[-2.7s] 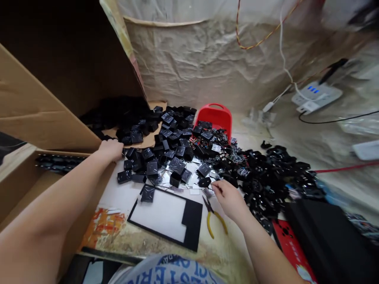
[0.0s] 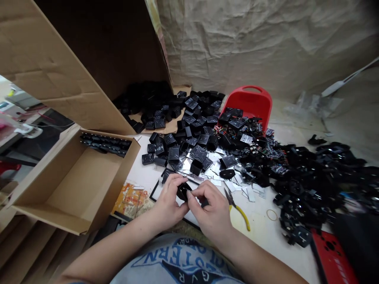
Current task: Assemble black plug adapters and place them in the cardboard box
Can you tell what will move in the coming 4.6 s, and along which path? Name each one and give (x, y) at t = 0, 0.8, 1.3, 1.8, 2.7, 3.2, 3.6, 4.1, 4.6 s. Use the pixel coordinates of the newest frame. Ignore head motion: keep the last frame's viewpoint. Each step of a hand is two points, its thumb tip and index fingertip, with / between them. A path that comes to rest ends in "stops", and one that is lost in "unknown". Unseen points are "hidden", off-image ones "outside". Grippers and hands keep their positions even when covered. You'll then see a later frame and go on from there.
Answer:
black adapter shell: (184, 191) (187, 191) (184, 197) (178, 196) (177, 198) (179, 203) (177, 200) (186, 195) (188, 196)
small USB circuit board: hidden (219, 128) (198, 192) (188, 189) (193, 192) (195, 198) (195, 196) (207, 202) (200, 193)
left hand: (186, 197)/(189, 182) (188, 197)/(192, 180) (196, 185)/(198, 188) (191, 199)/(189, 192) (195, 203)/(194, 199) (198, 207)/(199, 200) (196, 203)/(197, 204) (192, 206)/(186, 194) (190, 206)/(195, 187)
right hand: (192, 192)/(193, 200) (222, 129)/(222, 128) (214, 191)/(201, 185) (209, 215)/(203, 214) (203, 202)/(204, 202) (201, 203)/(197, 203) (201, 196)/(204, 195) (210, 203)/(214, 206) (208, 190)/(210, 196)

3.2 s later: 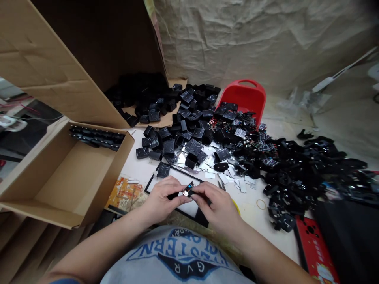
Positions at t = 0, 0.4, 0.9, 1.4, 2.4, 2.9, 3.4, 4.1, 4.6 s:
black adapter shell: (173, 195) (170, 192) (180, 187) (181, 189) (187, 203) (195, 188) (184, 192) (188, 196) (190, 204)
small USB circuit board: (188, 189) (189, 188) (200, 194) (194, 184) (195, 186) (195, 187) hidden hidden hidden
black pronged plug cap: hidden hidden hidden hidden hidden (243, 166) (199, 185) (199, 193) (197, 205)
left hand: (192, 198)/(192, 192) (190, 195)/(190, 195) (185, 197)/(180, 186) (183, 197)/(188, 179) (188, 203)/(199, 191) (198, 192)/(198, 178) (198, 188)/(195, 187) (192, 203)/(197, 186) (185, 213)/(198, 192)
right hand: (195, 195)/(190, 195) (195, 188)/(197, 187) (203, 195)/(207, 198) (201, 181)/(202, 188) (191, 197)/(185, 178) (247, 171)/(243, 164) (203, 180)/(201, 175) (201, 185)/(191, 182) (198, 203)/(186, 189)

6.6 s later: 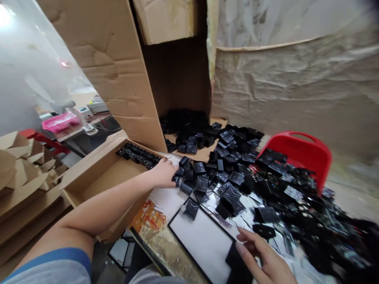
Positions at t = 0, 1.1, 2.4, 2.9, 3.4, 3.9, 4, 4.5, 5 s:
black adapter shell: (176, 178) (212, 231) (215, 230) (214, 231) (211, 230) (223, 240) (225, 240) (223, 235) (223, 235)
small silver metal plate: hidden (252, 227) (223, 227) (223, 230) hidden hidden hidden hidden hidden
small USB circuit board: hidden hidden hidden hidden hidden hidden hidden (311, 202) (244, 237)
left hand: (171, 179)/(173, 170) (214, 242)/(217, 220) (216, 234)/(223, 222) (214, 237)/(219, 223) (212, 236)/(219, 224) (221, 247)/(229, 231) (225, 248)/(234, 234) (228, 246)/(229, 221) (240, 242)/(234, 234)
right hand: (241, 246)/(236, 233) (260, 230)/(258, 232) (229, 234)/(223, 238) (227, 238)/(218, 237) (224, 235)/(215, 236) (225, 241)/(223, 236) (227, 241)/(224, 236) (310, 203)/(311, 207) (262, 234)/(253, 233)

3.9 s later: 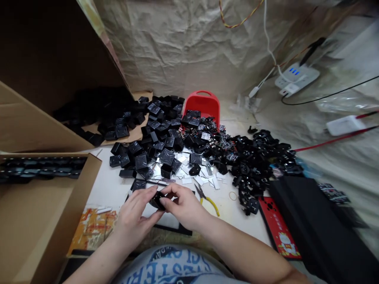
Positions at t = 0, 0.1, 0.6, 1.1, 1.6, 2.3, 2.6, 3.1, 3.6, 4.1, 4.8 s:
black adapter shell: (159, 200) (161, 199) (161, 196) (160, 196) (152, 210) (152, 217) (150, 218) (151, 213) (156, 210) stops
small USB circuit board: hidden hidden (212, 140) (174, 188) (163, 197) (166, 202) (167, 204) (177, 210) (164, 202) (161, 205) (161, 205)
left hand: (160, 206)/(159, 191) (163, 205)/(163, 191) (166, 202)/(163, 183) (171, 193)/(170, 190) (162, 198)/(163, 201) (166, 210)/(167, 203) (164, 209)/(168, 207) (162, 215)/(151, 209) (162, 216)/(163, 198) stops
right hand: (160, 201)/(159, 198) (163, 199)/(160, 197) (212, 141)/(213, 143) (182, 178)/(180, 181) (185, 208)/(180, 212) (171, 203)/(170, 206) (172, 200)/(174, 200) (177, 210)/(180, 210) (170, 198)/(174, 202) (168, 202)/(170, 208) (164, 203)/(168, 210)

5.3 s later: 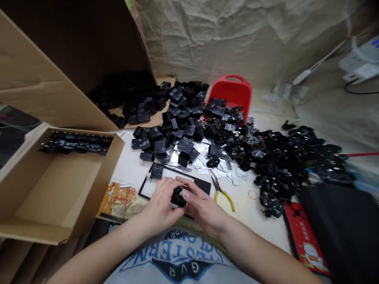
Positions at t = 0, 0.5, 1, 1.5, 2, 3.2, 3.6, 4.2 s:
black adapter shell: (179, 196) (184, 183) (176, 191) (179, 194) (182, 201) (57, 154) hidden hidden
small USB circuit board: (181, 195) (185, 182) hidden hidden hidden hidden hidden hidden
black pronged plug cap: (213, 162) (213, 162) (189, 192) (188, 192) (190, 199) hidden hidden hidden
left hand: (181, 202)/(187, 189) (191, 189)/(191, 172) (189, 186)/(188, 191) (183, 201)/(188, 183) (177, 210)/(189, 182) (67, 158)/(54, 152) (132, 133)/(128, 130) (143, 133)/(134, 133)
right hand: (182, 191)/(177, 181) (216, 167)/(216, 167) (193, 191)/(184, 183) (195, 193)/(183, 182) (193, 201)/(182, 189) unknown

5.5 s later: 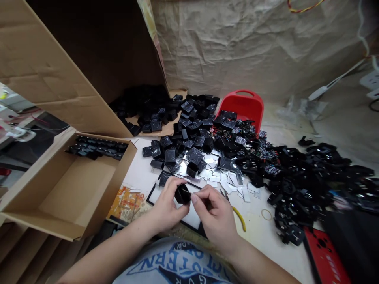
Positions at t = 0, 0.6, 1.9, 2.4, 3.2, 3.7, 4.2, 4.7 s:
right hand: (194, 196)/(194, 204) (190, 195)/(188, 203) (185, 195)/(183, 203) (189, 192)/(185, 198) (185, 193)/(181, 200) (183, 192)/(180, 199) (189, 193)/(185, 197) (185, 196)/(181, 201)

